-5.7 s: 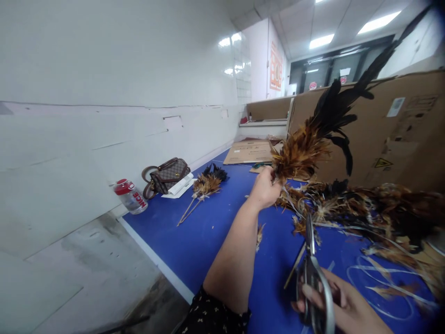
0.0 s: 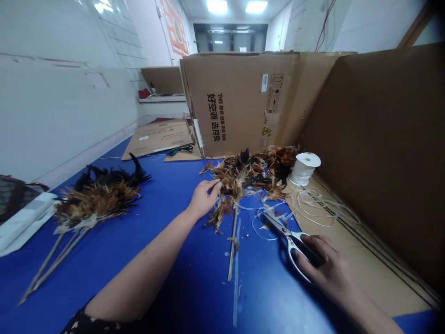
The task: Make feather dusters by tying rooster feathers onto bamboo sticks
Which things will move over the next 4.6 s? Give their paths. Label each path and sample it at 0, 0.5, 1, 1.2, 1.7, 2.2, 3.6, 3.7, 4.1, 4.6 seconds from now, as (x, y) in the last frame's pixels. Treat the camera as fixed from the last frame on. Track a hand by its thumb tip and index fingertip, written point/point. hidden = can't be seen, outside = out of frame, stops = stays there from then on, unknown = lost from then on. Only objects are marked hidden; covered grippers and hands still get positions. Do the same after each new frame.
large silver scissors: (291, 238) (315, 269) (341, 261) (351, 257) (351, 257) (351, 257) hidden hidden hidden hidden
bamboo stick with black and brown feathers: (239, 183) (239, 183) (239, 183) (239, 183) (239, 183) (239, 183) (245, 153) (244, 147) (224, 141) (162, 130)
small brown feather: (218, 186) (202, 193) (200, 192) (198, 191) (200, 191) (198, 190) (188, 170) (190, 170) hidden hidden
left hand: (220, 185)/(221, 182) (199, 193)/(201, 193) (199, 194)/(201, 198) (199, 194)/(201, 200) (200, 194)/(202, 200) (198, 192)/(201, 199) (185, 177)/(190, 170) (187, 174)/(193, 170) (217, 162)/(221, 167) (168, 147)/(179, 157)
right hand: (298, 252)/(300, 240) (327, 298)/(330, 282) unknown

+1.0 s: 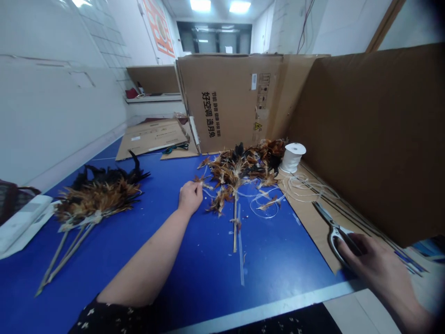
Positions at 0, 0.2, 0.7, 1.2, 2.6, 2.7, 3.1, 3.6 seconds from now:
bamboo stick with black and brown feathers: (237, 172) (237, 172) (237, 172) (237, 172) (241, 144) (240, 139) (224, 132) (171, 123)
small brown feather: (202, 183) (200, 182) (201, 182) (199, 181) (193, 159) (196, 158) hidden hidden
left hand: (201, 184)/(203, 189) (202, 184)/(203, 190) (202, 184)/(204, 190) (200, 182)/(202, 189) (192, 165)/(196, 159) (193, 161)/(198, 158) (222, 146)/(223, 154) (183, 133)/(189, 144)

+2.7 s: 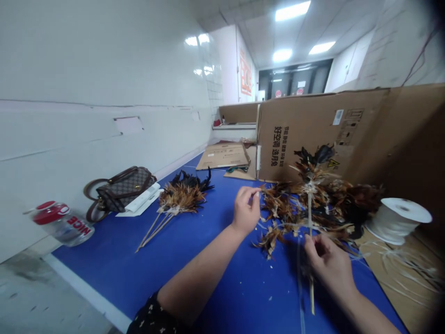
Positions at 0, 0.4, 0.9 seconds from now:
bamboo stick with black and brown feathers: (311, 179) (295, 171) (250, 157)
left hand: (259, 193)/(263, 191) (297, 190)/(292, 195) (264, 172)/(263, 180)
right hand: (304, 237)/(311, 249) (290, 256)/(295, 263) (294, 264)/(297, 237)

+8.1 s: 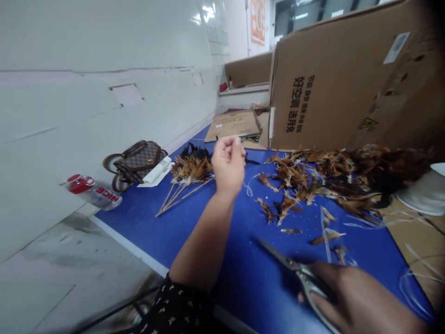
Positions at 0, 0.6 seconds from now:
large silver scissors: (300, 272) (281, 295)
left hand: (241, 138)/(239, 143) (226, 130)/(225, 128)
right hand: (308, 297)/(308, 295) (305, 279)/(314, 285)

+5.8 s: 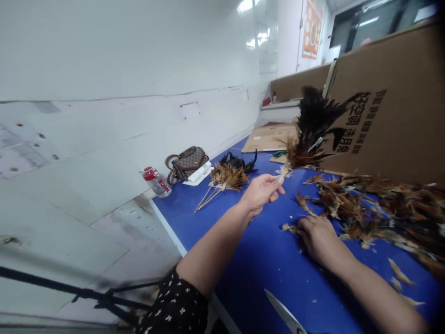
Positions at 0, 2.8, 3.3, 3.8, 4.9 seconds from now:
large silver scissors: (289, 315) (289, 315) hidden hidden (311, 249)
bamboo stick with black and brown feathers: (300, 153) (298, 138) (322, 122) (322, 135) (316, 135)
left hand: (289, 179)/(279, 184) (294, 171)/(285, 178) (311, 161)/(303, 169) (305, 172)/(297, 181) (302, 170)/(292, 177)

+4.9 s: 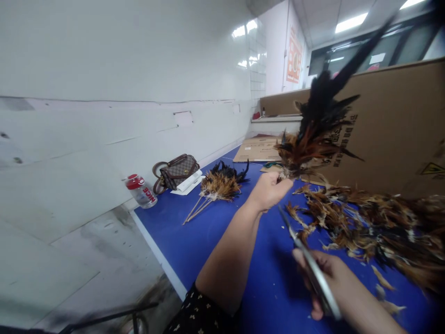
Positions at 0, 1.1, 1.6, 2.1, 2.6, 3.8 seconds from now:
large silver scissors: (306, 260) (305, 299) stops
bamboo stick with black and brown feathers: (306, 150) (433, 219) outside outside outside (410, 215)
left hand: (294, 182)/(285, 189) (380, 237)/(373, 219) (389, 250)/(371, 237) (411, 255)/(385, 253) (406, 243)/(384, 254) (365, 228)/(358, 238)
right hand: (289, 255)/(298, 275) (388, 226)/(406, 241) (392, 246)/(397, 243) (389, 235)/(400, 248) (407, 245)/(390, 248) unknown

